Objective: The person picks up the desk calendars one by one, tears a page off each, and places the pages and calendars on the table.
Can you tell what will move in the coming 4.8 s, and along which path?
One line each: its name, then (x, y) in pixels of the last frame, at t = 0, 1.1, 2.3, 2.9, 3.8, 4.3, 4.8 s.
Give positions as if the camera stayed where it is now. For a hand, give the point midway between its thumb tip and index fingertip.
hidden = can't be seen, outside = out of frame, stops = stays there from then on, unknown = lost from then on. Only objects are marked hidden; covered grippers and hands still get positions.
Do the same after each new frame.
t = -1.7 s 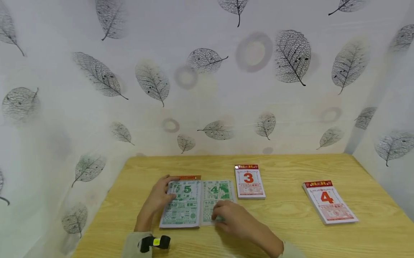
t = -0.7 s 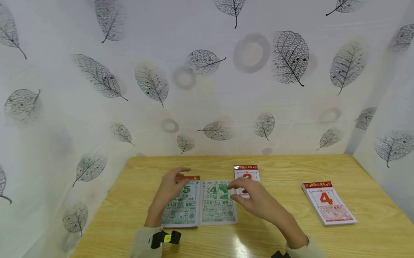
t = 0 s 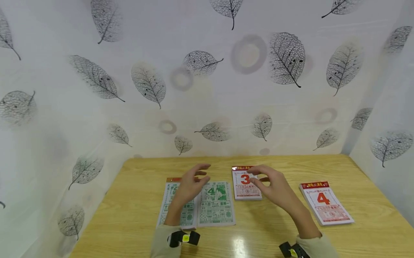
left hand: (210, 172) (227, 171) (234, 181) (237, 186) (236, 186) (239, 182) (237, 178)
right hand: (249, 177) (260, 171) (257, 179) (255, 186) (257, 183) (257, 180) (256, 178)

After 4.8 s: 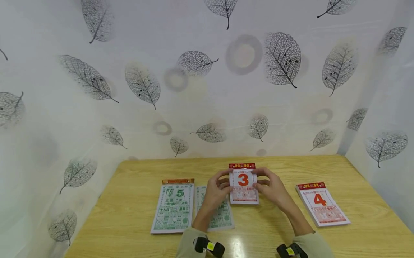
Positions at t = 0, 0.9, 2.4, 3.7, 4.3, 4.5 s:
small tear-off calendar with red header: (244, 183) (242, 184) (241, 186) (234, 180) (236, 181) (237, 182)
calendar page with red number 3: (244, 186) (242, 186) (241, 189) (234, 182) stops
left hand: (233, 180) (232, 174) (230, 170) (222, 166) stops
right hand: (253, 179) (249, 174) (248, 172) (234, 198) (235, 201) (237, 201)

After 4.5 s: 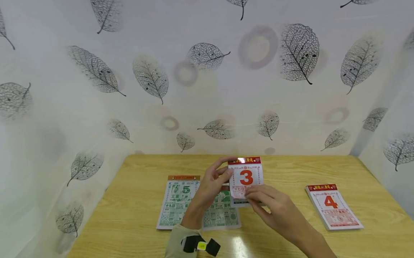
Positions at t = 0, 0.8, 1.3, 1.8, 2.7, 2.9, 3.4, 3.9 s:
small tear-off calendar with red header: (246, 181) (248, 185) (250, 188) (253, 194) (253, 192) (253, 192) (256, 195) (261, 201)
calendar page with red number 3: (246, 183) (249, 184) (255, 179) (266, 180) (259, 183) (258, 181) (269, 178) (271, 177)
left hand: (234, 165) (235, 164) (239, 167) (247, 174) (249, 175) (248, 175) (249, 176) (252, 176)
right hand: (247, 202) (251, 201) (268, 184) (279, 175) (256, 196) (259, 190) (269, 180) (275, 175)

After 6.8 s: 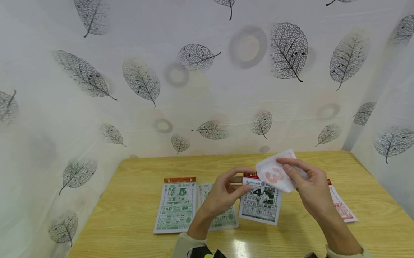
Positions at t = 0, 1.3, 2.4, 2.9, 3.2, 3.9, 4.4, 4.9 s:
small tear-off calendar with red header: (261, 199) (259, 198) (260, 199) (261, 200) (261, 201) (253, 193) (250, 192) (253, 197)
calendar page with red number 3: (279, 171) (288, 169) (296, 166) (298, 165) (303, 163) (298, 162) (291, 167) (286, 170)
left hand: (253, 180) (251, 179) (252, 180) (252, 181) (251, 181) (244, 174) (242, 176) (244, 182)
right hand: (281, 163) (288, 166) (296, 162) (299, 161) (304, 160) (309, 161) (304, 164) (301, 165)

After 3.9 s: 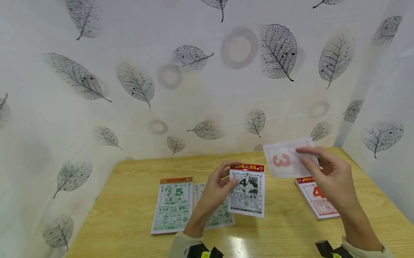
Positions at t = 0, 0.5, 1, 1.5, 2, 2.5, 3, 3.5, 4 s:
small tear-off calendar with red header: (247, 190) (244, 190) (248, 194) (248, 198) stops
calendar page with red number 3: (290, 158) (284, 164) (279, 167) (278, 171) (272, 170) (269, 182) (274, 194) (273, 195) (275, 198)
left hand: (239, 172) (237, 174) (239, 180) (239, 186) (240, 185) (240, 186) (239, 187) stops
right hand: (300, 157) (296, 161) (293, 161) (292, 160) (286, 167) (279, 188) (276, 208) (274, 212) (275, 215)

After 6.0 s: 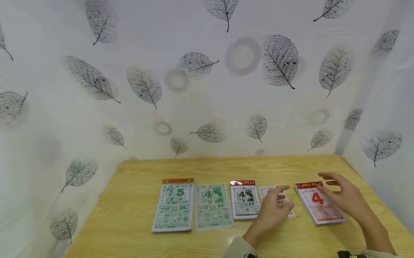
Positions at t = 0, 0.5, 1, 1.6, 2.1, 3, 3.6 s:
tear-off calendar with red number 4: (320, 203) (320, 203) (320, 203) (321, 202) (323, 200) (314, 194) (307, 192)
left hand: (293, 195) (306, 201) (305, 199) (311, 208) (313, 204) (299, 191) (291, 186)
right hand: (318, 182) (324, 186) (325, 191) (324, 191) (326, 191) (319, 183) (312, 180)

